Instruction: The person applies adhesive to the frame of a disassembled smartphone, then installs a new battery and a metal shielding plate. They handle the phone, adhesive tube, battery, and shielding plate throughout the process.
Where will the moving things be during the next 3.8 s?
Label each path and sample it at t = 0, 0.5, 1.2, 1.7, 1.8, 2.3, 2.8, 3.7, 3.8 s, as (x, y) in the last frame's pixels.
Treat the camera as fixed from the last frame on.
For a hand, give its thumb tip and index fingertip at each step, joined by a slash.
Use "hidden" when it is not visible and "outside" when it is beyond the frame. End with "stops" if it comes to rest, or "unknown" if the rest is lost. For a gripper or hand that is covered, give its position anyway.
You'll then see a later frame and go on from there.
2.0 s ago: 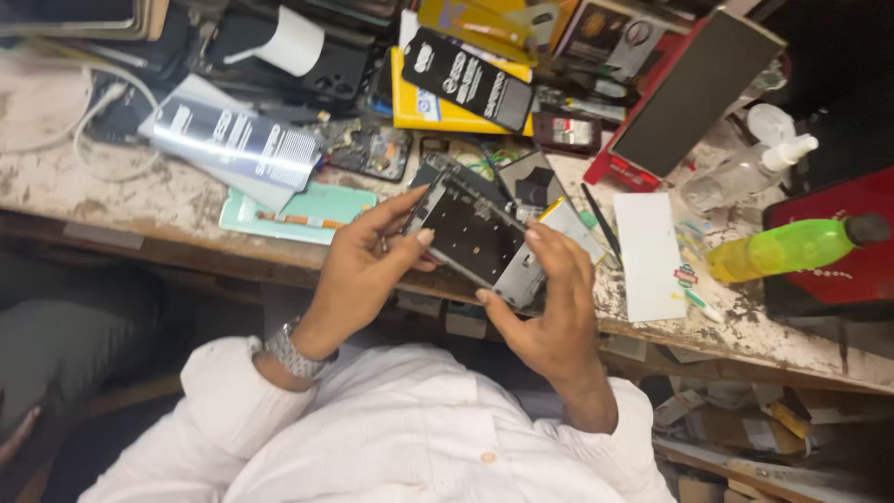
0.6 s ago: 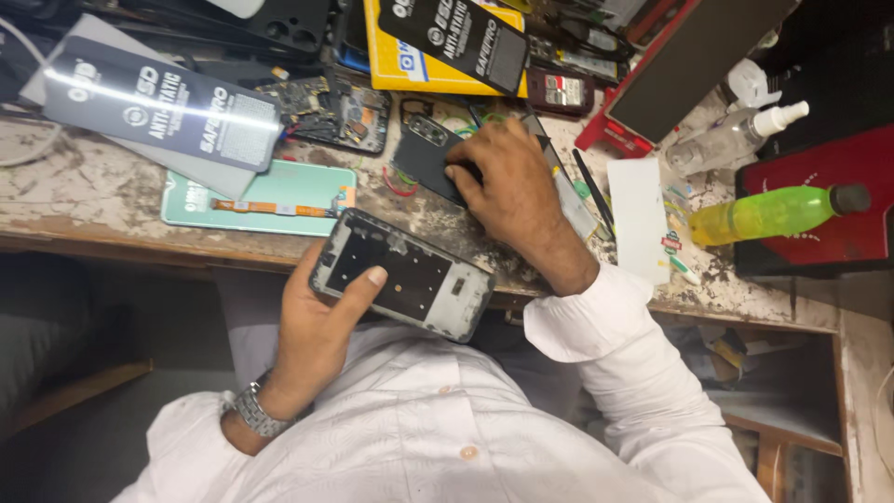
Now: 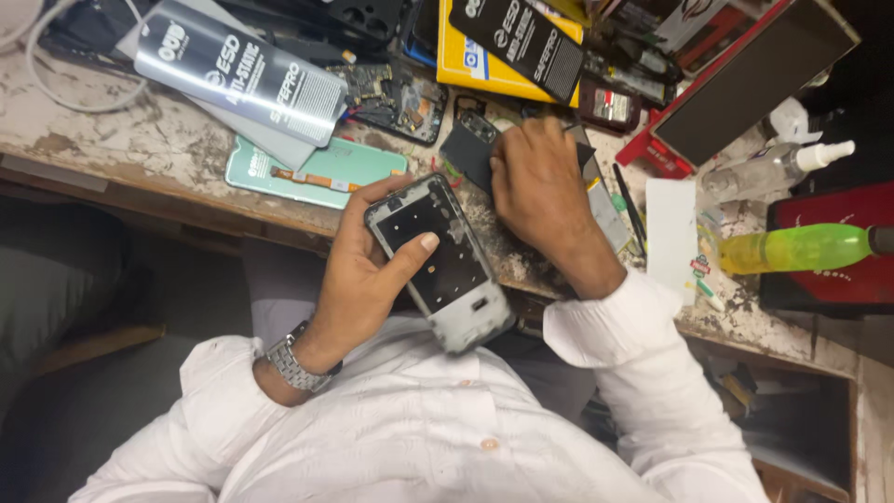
gray and black phone frame: (439, 263) (451, 281) (474, 272) (474, 271) (475, 273) (484, 303) (483, 310) (475, 313) (476, 313)
left hand: (429, 242)/(408, 177) (458, 242)/(456, 197) (489, 248)/(487, 243) (483, 244)/(483, 243) (487, 247)/(485, 244) (499, 261)/(482, 186) (498, 269)/(489, 238) (484, 243)/(482, 245) (485, 244)/(482, 247)
right hand: (496, 159)/(503, 149) (536, 213)/(559, 200) (504, 255)/(531, 250) (510, 252)/(521, 247) (512, 252)/(522, 249) (530, 234)/(537, 231) (516, 242)/(523, 238) (509, 251)/(506, 234) (503, 247)/(504, 237)

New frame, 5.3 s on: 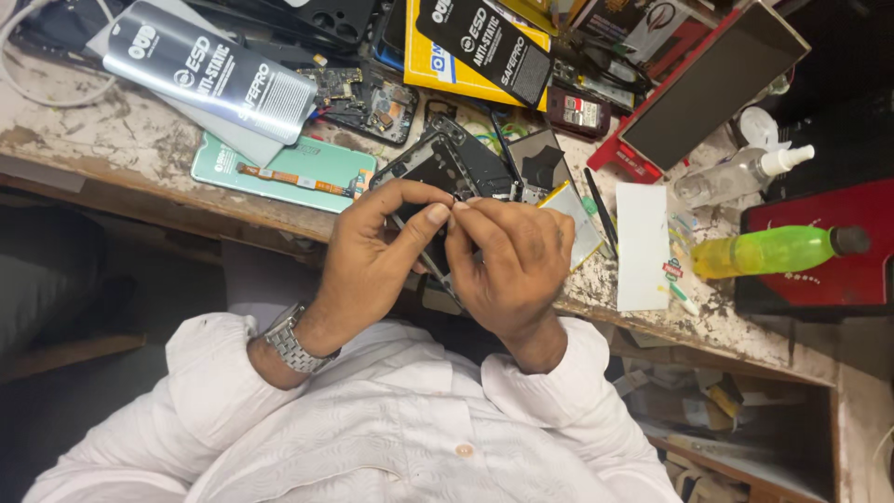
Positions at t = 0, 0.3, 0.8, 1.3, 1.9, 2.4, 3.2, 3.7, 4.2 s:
gray and black phone frame: (441, 210) (446, 237) (447, 281) (446, 284) (449, 293) (447, 297) (443, 297) (443, 300) (442, 304)
left hand: (439, 214)/(449, 203) (446, 219)/(452, 215) (452, 263)/(447, 256) (463, 267)/(461, 231) (446, 242)/(446, 218) (443, 232)/(447, 226) (439, 229)/(442, 226) stops
right hand: (452, 210)/(464, 209) (461, 231)/(465, 222) (476, 250)/(474, 235) (486, 238)/(492, 230) (476, 221)/(482, 215) (472, 229)/(477, 222) (457, 229)/(457, 218) (465, 227)/(460, 217) (454, 230)/(455, 214)

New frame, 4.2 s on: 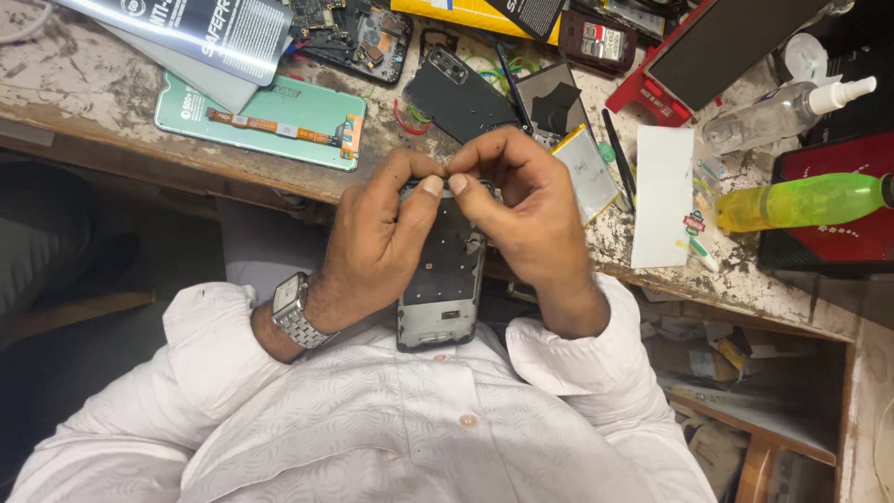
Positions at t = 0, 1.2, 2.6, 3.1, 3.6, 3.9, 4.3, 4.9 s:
gray and black phone frame: (443, 265) (437, 170) (461, 163) (460, 164) (459, 170) (466, 167) (478, 163) (478, 163)
yellow adhesive tube: hidden hidden hidden hidden hidden (453, 201) (523, 190) (546, 183)
blue tube cap: hidden hidden hidden hidden hidden (430, 132) (456, 179) (330, 76)
left hand: (431, 183)/(439, 176) (385, 103)/(394, 93) unknown
right hand: (456, 183)/(457, 164) (424, 245)/(480, 154) (477, 209)/(501, 162) (482, 209)/(497, 169) (507, 193)/(530, 156) (500, 191)/(494, 136) (526, 206)/(535, 165) (551, 194)/(558, 171)

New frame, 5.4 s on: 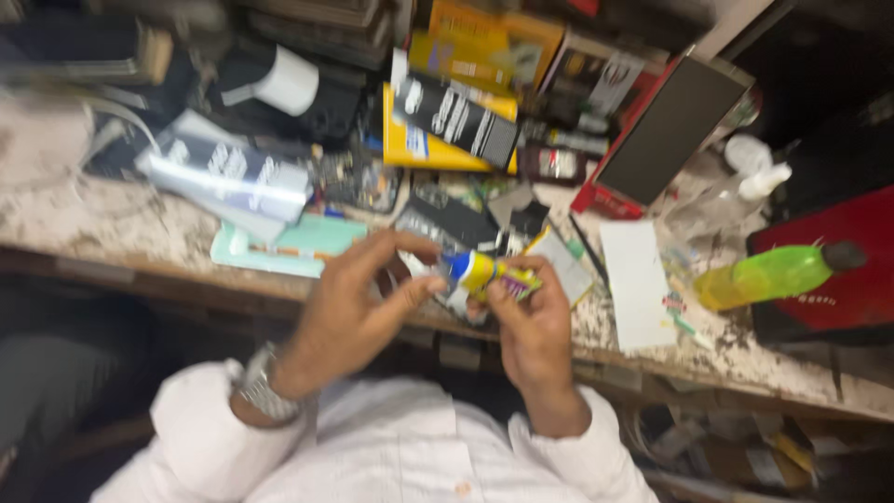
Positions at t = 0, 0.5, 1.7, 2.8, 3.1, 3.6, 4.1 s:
gray and black phone frame: (440, 258) (440, 258) (440, 258) (440, 258) (440, 258) (440, 258) (446, 281)
yellow adhesive tube: (494, 275) (537, 190) (496, 278) (483, 282) (491, 289) (566, 281) (559, 263)
left hand: (427, 276)/(425, 255) (418, 270)/(417, 272) (431, 285)/(447, 260) (454, 325)/(449, 271) (465, 330)/(463, 262) (378, 280)/(428, 190) (379, 268)/(420, 199)
right hand: (497, 284)/(504, 263) (539, 197)/(543, 197) (499, 293)/(512, 281) (532, 279)/(491, 281) (516, 275)/(498, 282) (592, 278)/(551, 307) (579, 258)/(548, 269)

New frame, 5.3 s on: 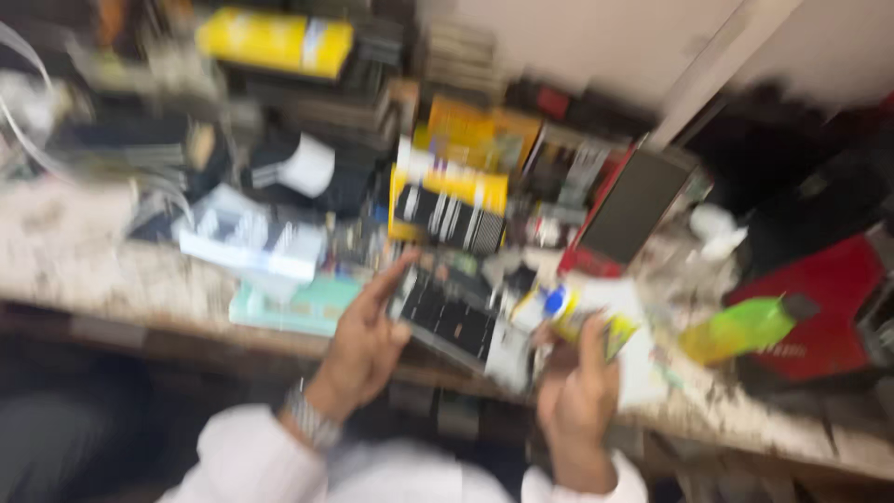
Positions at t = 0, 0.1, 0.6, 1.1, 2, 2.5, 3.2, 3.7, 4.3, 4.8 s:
gray and black phone frame: (461, 328) (458, 330) (427, 346) (417, 346) (416, 348) (412, 348) (400, 365) (393, 368) (393, 360) (378, 357)
yellow adhesive tube: (587, 319) (579, 322) (463, 340) (455, 337) (446, 352) (445, 355) (441, 362) (441, 367) (445, 372) (453, 335)
left hand: (415, 330)/(410, 256) (415, 346)/(412, 268) (407, 381)/(415, 289) (401, 383)/(409, 294) (398, 387)/(411, 295) (395, 385)/(409, 295) (374, 387)/(410, 301) (362, 383)/(410, 303) (360, 372)/(406, 297) (347, 302)/(395, 272)
right hand: (600, 322)/(581, 313) (588, 327)/(584, 320) (462, 339)/(468, 339) (452, 336)/(459, 338) (443, 351)/(456, 356) (443, 354)/(455, 359) (439, 360)/(445, 364) (437, 363)/(444, 367) (444, 368)/(452, 373) (454, 332)/(456, 326)

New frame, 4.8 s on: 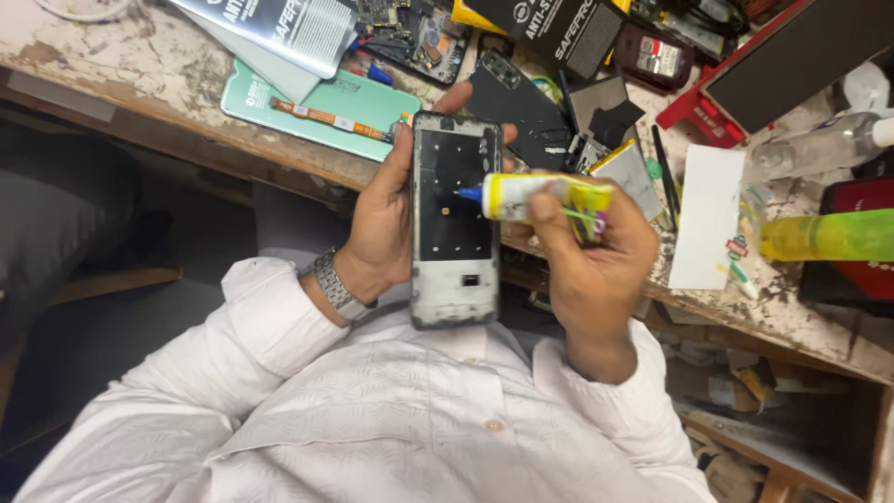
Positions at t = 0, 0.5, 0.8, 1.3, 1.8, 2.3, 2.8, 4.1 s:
yellow adhesive tube: (539, 197) (506, 185) (503, 186) (494, 198) (483, 215) (481, 220) (471, 235) (456, 257)
left hand: (400, 124)/(469, 89) (429, 138)/(502, 119) (430, 139)/(502, 121) (428, 141)/(501, 124) (424, 136)/(498, 120) (426, 139)/(497, 119) (420, 135)/(493, 117) (414, 127)/(486, 106)
right hand: (545, 195)/(543, 184) (508, 193)/(520, 175) (504, 195)/(518, 175) (496, 203)/(502, 187) (486, 220)/(493, 201) (481, 226)/(489, 208) (473, 243)/(480, 226) (459, 263)/(466, 249)

